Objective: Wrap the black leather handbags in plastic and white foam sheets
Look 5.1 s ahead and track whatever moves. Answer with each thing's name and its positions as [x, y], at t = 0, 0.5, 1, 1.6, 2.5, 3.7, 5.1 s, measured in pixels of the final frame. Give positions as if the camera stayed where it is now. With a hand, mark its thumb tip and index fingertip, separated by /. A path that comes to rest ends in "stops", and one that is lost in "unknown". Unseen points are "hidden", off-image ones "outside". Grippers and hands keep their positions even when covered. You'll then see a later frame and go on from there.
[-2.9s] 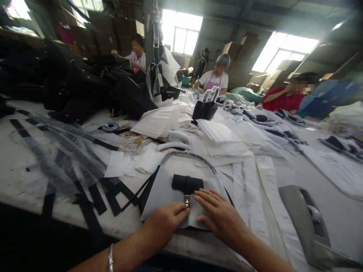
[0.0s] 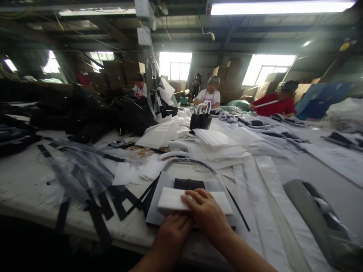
black leather handbag with thin white cover: [188, 196] [188, 196] [188, 196] [188, 199] [185, 190] [185, 186] hidden
folded white foam pad: [194, 202] [194, 202] [196, 203] [195, 204] [186, 185] [182, 174] hidden
translucent white wrapping strip: hidden hidden hidden [251, 205] [251, 205] [239, 212] hidden
left hand: [190, 224]/[197, 217] [189, 226]/[195, 221] [193, 226]/[199, 200] [189, 223]/[201, 206] [173, 205]/[186, 184] [173, 196]/[176, 175] unknown
right hand: [190, 205]/[180, 195] [191, 214]/[181, 198] [190, 212]/[181, 199] [220, 239]/[217, 246] [240, 232]/[235, 218] [250, 208]/[243, 214] [214, 179]/[211, 177]

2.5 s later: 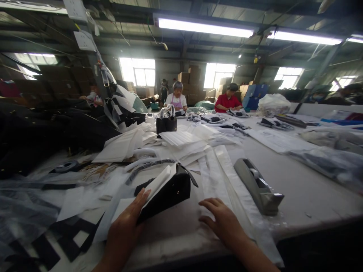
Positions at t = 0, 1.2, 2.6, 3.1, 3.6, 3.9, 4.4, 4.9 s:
black leather handbag with thin white cover: [153, 196] [153, 192] hidden [162, 202] [162, 202] [162, 202] [160, 205] [158, 205]
folded white foam pad: [149, 192] [143, 181] hidden [156, 203] [156, 203] [156, 203] [161, 201] [160, 201]
translucent white wrapping strip: [204, 189] [196, 200] hidden hidden hidden hidden hidden hidden
curved foam-wrapped strap: [139, 162] [139, 162] [139, 162] [139, 161] [148, 115] [200, 148] [167, 244] [155, 255]
left hand: [137, 217]/[147, 191] [135, 207]/[136, 184] unknown
right hand: [201, 218]/[197, 206] [205, 194]/[203, 200] [170, 178]/[168, 176] [141, 157]/[142, 153] [150, 120]/[150, 122] [203, 158]/[196, 154] [189, 240]/[176, 232] [168, 259]/[154, 250]

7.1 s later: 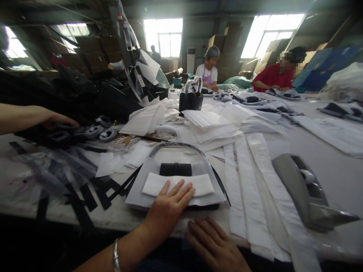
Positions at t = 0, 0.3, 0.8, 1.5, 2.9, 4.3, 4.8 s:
translucent white wrapping strip: [184, 230] [195, 237] [183, 156] [201, 146] [198, 182] [199, 206] [198, 184]
left hand: [188, 203]/[195, 191] [188, 204]/[197, 191] [188, 202]/[197, 191] [188, 205]/[196, 193] [188, 202]/[202, 192] [193, 207]/[203, 197] [194, 206]/[197, 199]
right hand: [203, 249]/[189, 239] [212, 241]/[198, 234] [180, 160]/[184, 153] [198, 151]/[198, 142] [209, 242]/[194, 230] [217, 246]/[203, 241] [196, 180]/[203, 190]

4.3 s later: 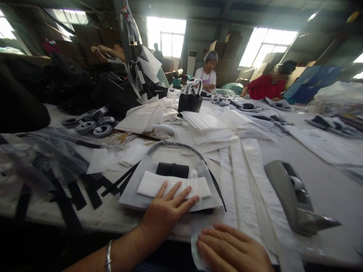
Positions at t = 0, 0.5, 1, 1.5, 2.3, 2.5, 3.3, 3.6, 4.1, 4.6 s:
translucent white wrapping strip: [196, 208] [195, 186] [192, 188] [199, 209] [200, 206] [199, 204] [197, 195] [198, 191] [197, 188] [198, 187]
left hand: [188, 208]/[199, 198] [189, 208]/[192, 200] [186, 208]/[192, 201] [187, 209]/[197, 197] [186, 210]/[196, 198] [186, 211]/[196, 200] [189, 212]/[196, 203] [188, 210]/[194, 203] [187, 207]/[190, 203] [192, 209]/[195, 201]
right hand: [212, 249]/[198, 244] [192, 181]/[198, 191] [194, 189]/[193, 196] [213, 238]/[198, 230] [208, 216]/[198, 214] [208, 212]/[199, 209] [204, 197]/[197, 198] [200, 187]/[196, 193] [193, 186]/[197, 185] [190, 180]/[194, 171]

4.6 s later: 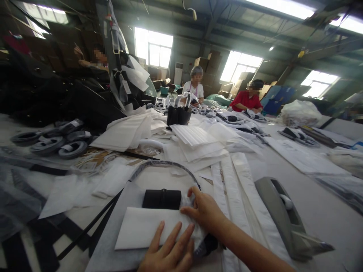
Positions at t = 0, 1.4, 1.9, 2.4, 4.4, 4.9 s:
piece of clear tape: hidden [294, 213] [326, 250] outside [185, 207] [185, 188]
right hand: [183, 209]/[188, 197] [301, 208]/[298, 213] [342, 259]/[338, 256] [323, 266]/[315, 263] [184, 206]/[187, 192] [182, 190]/[183, 183]

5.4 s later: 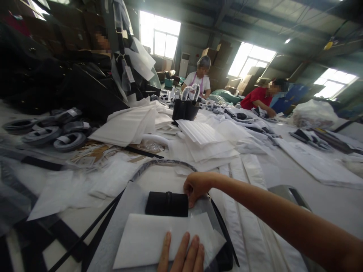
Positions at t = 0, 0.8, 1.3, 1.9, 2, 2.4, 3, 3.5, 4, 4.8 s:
black leather handbag with thin white cover: [164, 231] [164, 231] [164, 231] [164, 231] [164, 231] [168, 231] [166, 232] [166, 227] [163, 218] [167, 208]
folded white foam pad: [166, 240] [166, 240] [166, 240] [166, 240] [166, 240] [170, 241] [170, 241] [169, 234] [166, 224] [173, 206]
translucent white wrapping strip: [205, 233] [205, 233] [205, 233] [205, 233] [205, 233] [201, 232] [201, 231] [202, 229] [197, 219] [200, 186]
left hand: [199, 269]/[203, 250] outside/[209, 252] outside/[210, 253] outside/[203, 254] outside/[195, 258] outside/[142, 257] outside/[144, 252] outside/[140, 253] [115, 270]/[139, 251] outside/[142, 249]
right hand: [192, 208]/[190, 198] outside/[218, 261] outside outside/[205, 258] outside/[206, 260] [230, 271]/[209, 262] outside/[166, 267] outside outside outside/[156, 255]

